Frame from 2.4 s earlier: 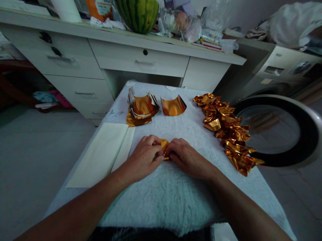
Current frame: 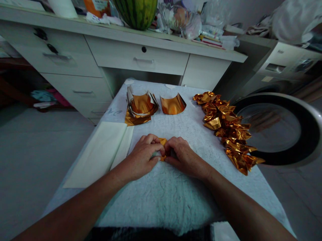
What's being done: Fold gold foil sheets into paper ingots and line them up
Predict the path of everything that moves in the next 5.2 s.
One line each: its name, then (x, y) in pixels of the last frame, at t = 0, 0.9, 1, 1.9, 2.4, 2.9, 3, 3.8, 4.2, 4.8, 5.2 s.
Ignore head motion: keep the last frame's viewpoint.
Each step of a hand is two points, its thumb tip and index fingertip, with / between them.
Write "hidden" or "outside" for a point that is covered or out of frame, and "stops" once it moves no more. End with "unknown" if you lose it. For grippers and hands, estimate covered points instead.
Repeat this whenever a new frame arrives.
left hand: (157, 156)/(164, 157) (155, 157)/(165, 155) (155, 157)/(165, 156) (153, 156)/(164, 156) (152, 157)/(163, 156) (150, 156)/(163, 151) (149, 154)/(163, 147) (152, 148)/(155, 148) (152, 147)/(155, 151) stops
right hand: (167, 157)/(166, 155) (159, 158)/(164, 154) (158, 158)/(164, 154) (172, 161)/(165, 156) (172, 164)/(165, 156) (167, 159)/(163, 154) (168, 157)/(164, 153) (178, 149)/(173, 152) (176, 152)/(170, 149) (176, 151)/(170, 152) (172, 148)/(169, 150)

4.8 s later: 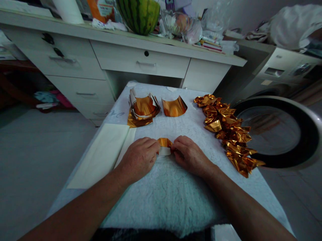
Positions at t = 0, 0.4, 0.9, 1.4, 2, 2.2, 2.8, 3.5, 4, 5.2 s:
left hand: (153, 151)/(157, 155) (155, 150)/(158, 153) (156, 150)/(156, 153) (155, 146)/(154, 148) (154, 146)/(154, 146) (154, 146)/(155, 145) (156, 148)/(155, 147) (162, 145)/(161, 149) (160, 144)/(161, 148) (156, 148)/(162, 147)
right hand: (177, 152)/(172, 154) (173, 150)/(170, 152) (173, 149)/(169, 152) (172, 146)/(172, 149) (171, 144)/(174, 149) (170, 144)/(176, 149) (171, 145)/(172, 143) (171, 145)/(174, 149) (172, 145)/(174, 147) (172, 146)/(174, 145)

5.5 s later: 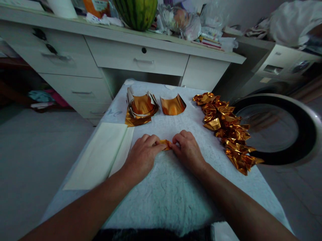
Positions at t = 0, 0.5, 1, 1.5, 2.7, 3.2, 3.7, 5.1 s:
left hand: (157, 149)/(166, 147) (160, 150)/(163, 150) (157, 146)/(163, 146) (155, 147)/(163, 147) (154, 148)/(162, 148) (158, 148)/(164, 149) (153, 149)/(164, 146) (155, 148)/(161, 142)
right hand: (171, 144)/(172, 145) (167, 147)/(167, 149) (166, 145)/(167, 146) (159, 149)/(166, 146) (178, 145)/(169, 143) (169, 146)/(167, 148) (168, 148)/(166, 150) (171, 146)/(171, 143)

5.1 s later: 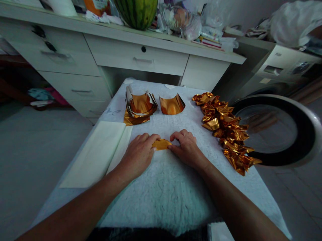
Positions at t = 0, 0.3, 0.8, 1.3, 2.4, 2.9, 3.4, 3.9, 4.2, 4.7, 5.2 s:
folded gold foil ingot: (162, 145) (162, 144) (162, 144) (162, 142) (162, 143) (161, 143) (160, 144) (162, 143) (163, 146) (168, 141) (167, 143)
left hand: (154, 147)/(160, 141) (153, 147)/(158, 146) (157, 152)/(157, 147) (156, 144)/(158, 144) (155, 143)/(158, 144) (154, 142)/(158, 141) (151, 142)/(156, 138) (149, 144)/(153, 144) (152, 138)/(154, 141) (160, 143)/(160, 139) (158, 144)/(159, 145)
right hand: (170, 146)/(170, 142) (175, 145)/(173, 141) (172, 148)/(168, 145) (171, 145)/(168, 145) (173, 144)/(168, 144) (171, 144)/(167, 144) (170, 145)/(167, 145) (172, 149)/(167, 142) (175, 146)/(172, 143) (182, 142)/(179, 140) (182, 147)/(179, 146)

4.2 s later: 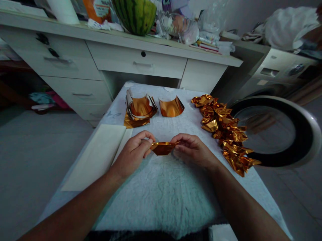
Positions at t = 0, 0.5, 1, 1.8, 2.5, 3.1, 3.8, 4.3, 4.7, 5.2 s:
folded gold foil ingot: (163, 148) (167, 143) (166, 145) (168, 149) (169, 152) (170, 156) (170, 147) (168, 147) (163, 147) (163, 147)
left hand: (152, 140)/(154, 144) (159, 145)/(159, 142) (158, 146)/(159, 147) (160, 149)/(159, 149) (161, 151)/(160, 150) (162, 154)/(159, 153) (157, 152)/(162, 155) (161, 155)/(163, 154) (155, 144)/(159, 140) (156, 145)/(159, 143)
right hand: (174, 147)/(172, 145) (181, 144)/(178, 142) (181, 149)/(179, 148) (181, 153)/(178, 149) (181, 154)/(179, 151) (181, 157)/(181, 155) (180, 144)/(176, 135) (172, 144)/(174, 143) (170, 149)/(171, 146) (171, 149)/(171, 147)

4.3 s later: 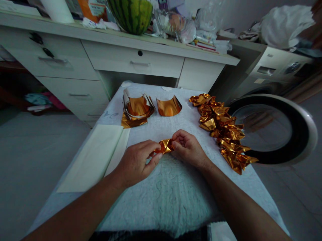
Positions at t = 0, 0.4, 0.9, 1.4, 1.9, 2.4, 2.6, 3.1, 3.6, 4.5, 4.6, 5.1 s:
folded gold foil ingot: (166, 146) (161, 146) (161, 147) (161, 147) (161, 146) (165, 140) (171, 131) (224, 112) (228, 115) stops
left hand: (159, 154)/(161, 153) (153, 144)/(156, 140) (154, 145)/(157, 143) (154, 145)/(157, 144) (154, 144)/(156, 143) (159, 145)/(158, 133) (159, 147)/(157, 132) (157, 150)/(159, 135) (157, 151)/(160, 135) (157, 152)/(162, 138) stops
right hand: (170, 144)/(172, 142) (168, 148)/(169, 145) (168, 149)/(168, 146) (168, 150)/(168, 147) (168, 148)/(169, 141) (178, 142)/(174, 141) (185, 137)/(180, 136) (232, 117)/(229, 114) (240, 115)/(236, 112) (182, 112)/(183, 114) (179, 111)/(182, 114) (182, 112)/(180, 115)

